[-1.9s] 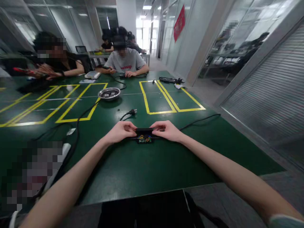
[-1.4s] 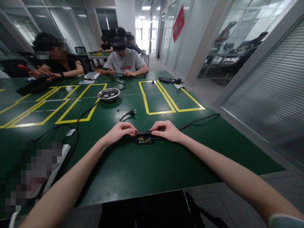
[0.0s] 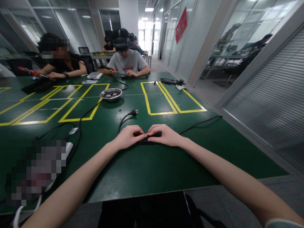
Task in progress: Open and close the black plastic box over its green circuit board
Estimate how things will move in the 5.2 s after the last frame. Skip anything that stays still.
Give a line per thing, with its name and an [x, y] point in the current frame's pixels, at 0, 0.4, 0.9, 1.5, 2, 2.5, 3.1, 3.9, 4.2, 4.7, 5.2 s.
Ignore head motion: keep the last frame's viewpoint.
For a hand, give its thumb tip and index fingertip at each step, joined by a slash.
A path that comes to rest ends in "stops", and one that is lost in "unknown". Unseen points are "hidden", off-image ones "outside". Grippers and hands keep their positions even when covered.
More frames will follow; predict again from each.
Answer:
black plastic box lid: [146, 138] [147, 138] [147, 138] [149, 138] [148, 134] [148, 133] [171, 108] [206, 99] [196, 106] [193, 107] [194, 108]
black plastic box base: [146, 142] [147, 142] [147, 141] [149, 141] [148, 137] [148, 136] [171, 110] [205, 101] [195, 108] [192, 109] [192, 110]
left hand: [146, 136]/[144, 138] [145, 138]/[145, 138] [152, 145]/[141, 139] [151, 147]/[142, 138] [147, 140]/[145, 133] [146, 138]/[144, 133] [145, 139]/[149, 127] [146, 140]/[149, 133] stops
right hand: [148, 141]/[148, 140] [149, 142]/[147, 138] [149, 145]/[149, 139] [149, 145]/[154, 140] [150, 139]/[149, 135] [150, 140]/[144, 131] [169, 111]/[168, 102] [201, 101]/[208, 95] [193, 107]/[198, 104] [189, 109]/[192, 104] unknown

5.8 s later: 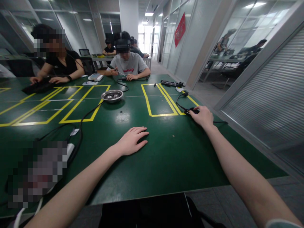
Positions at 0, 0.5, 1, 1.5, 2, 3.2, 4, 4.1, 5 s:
black plastic box lid: [195, 110] [195, 110] [193, 111] [143, 139] [143, 138] [144, 130] [142, 128] stops
black plastic box base: [192, 113] [193, 113] [192, 114] [148, 145] stops
green circuit board with power cord: hidden [194, 111] [193, 113] [147, 143] [150, 143] [144, 139] [142, 138] stops
left hand: [146, 141]/[149, 135] [146, 141]/[149, 135] [147, 141]/[149, 135] [150, 149]/[147, 137] [148, 151]/[149, 136] [146, 146]/[147, 132] [144, 146]/[145, 129] [144, 145]/[145, 129] [142, 136]/[142, 127]
right hand: [189, 112]/[193, 111] [188, 111]/[192, 110] [187, 114]/[191, 113] [147, 148]/[143, 142] [158, 147]/[154, 138] [148, 139]/[147, 138] [147, 138]/[145, 136] stops

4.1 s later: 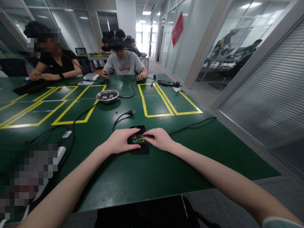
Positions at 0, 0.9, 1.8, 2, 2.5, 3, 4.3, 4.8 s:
black plastic box base: [140, 151] [140, 151] [140, 151] [140, 151] [140, 147] [141, 147] [139, 145] [138, 144]
green circuit board with power cord: [138, 139] [139, 137] [138, 146] [138, 146] [139, 145] [141, 145] [139, 142] [138, 142]
left hand: [139, 147]/[141, 130] [138, 138]/[137, 128] [130, 149]/[128, 147] [131, 149]/[128, 147] [134, 149]/[128, 148] [135, 149]/[133, 147] [131, 148]/[127, 147] [131, 145]/[124, 145]
right hand: [143, 139]/[141, 137] [143, 138]/[142, 136] [147, 142]/[149, 144] [147, 143]/[148, 145] [148, 143]/[149, 144] [154, 146]/[152, 145] [148, 143]/[149, 143] [148, 143]/[149, 144]

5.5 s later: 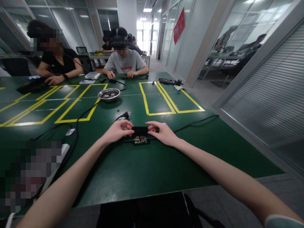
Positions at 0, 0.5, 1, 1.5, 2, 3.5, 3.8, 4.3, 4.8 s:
black plastic box lid: [140, 130] [140, 132] [140, 135] [141, 138] [143, 137] [143, 134] [142, 136] [144, 138] [186, 100]
black plastic box base: [141, 142] [141, 142] [141, 142] [141, 143] [143, 142] [143, 138] [143, 139] [144, 141] [185, 102]
left hand: [135, 133]/[133, 129] [135, 136]/[133, 131] [136, 133]/[134, 134] [139, 138]/[137, 138] [143, 139]/[139, 139] [143, 140]/[141, 134] [142, 141]/[141, 136] [142, 137]/[142, 136] [139, 135]/[140, 134]
right hand: [149, 133]/[144, 126] [148, 134]/[144, 128] [148, 137]/[146, 135] [148, 144]/[148, 141] [146, 144]/[141, 135] [147, 140]/[145, 134] [146, 141]/[143, 134] [145, 144]/[137, 132] [182, 102]/[185, 96]

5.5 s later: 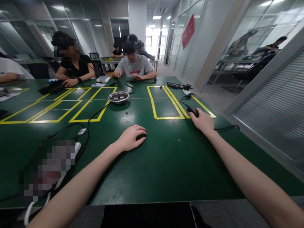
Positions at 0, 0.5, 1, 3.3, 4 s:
black plastic box lid: [194, 111] [196, 113] [201, 112] hidden [150, 141]
black plastic box base: [192, 113] [195, 116] [197, 117] hidden [151, 146]
green circuit board with power cord: hidden hidden [196, 116] hidden [153, 146]
left hand: [145, 138]/[147, 137] [145, 138]/[147, 137] [145, 138]/[147, 137] [145, 138]/[147, 137] [153, 156]/[148, 145]
right hand: [189, 113]/[195, 110] [193, 116]/[198, 111] [204, 110]/[203, 112] unknown

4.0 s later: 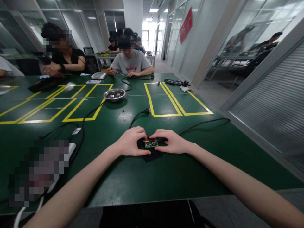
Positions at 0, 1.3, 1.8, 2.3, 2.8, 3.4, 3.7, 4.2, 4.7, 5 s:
black plastic box lid: [147, 140] [147, 130] [146, 127] stops
black plastic box base: [152, 155] [152, 155] [152, 155] [152, 155] [152, 155] [152, 155] [152, 155] [150, 147] [149, 145] [147, 142]
green circuit board with power cord: [151, 144] [149, 139] [148, 137] [147, 133] [147, 133] [147, 141] [148, 143] [149, 145] [148, 143] [147, 139]
left hand: [151, 154]/[145, 144] [147, 145]/[143, 130] [143, 137]/[144, 134] [141, 133]/[142, 129] [140, 129]/[134, 135] [141, 133]/[130, 142] [142, 136]/[132, 142] [142, 137]/[134, 143] [143, 135]/[136, 141] [141, 132]/[135, 135]
right hand: [155, 149]/[148, 140] [154, 145]/[148, 136] [155, 142]/[148, 134] [153, 138]/[149, 127] [158, 130]/[158, 132] [159, 137]/[160, 139] [159, 140]/[158, 140] [156, 140]/[162, 145] [157, 139]/[158, 142] [154, 135]/[158, 138]

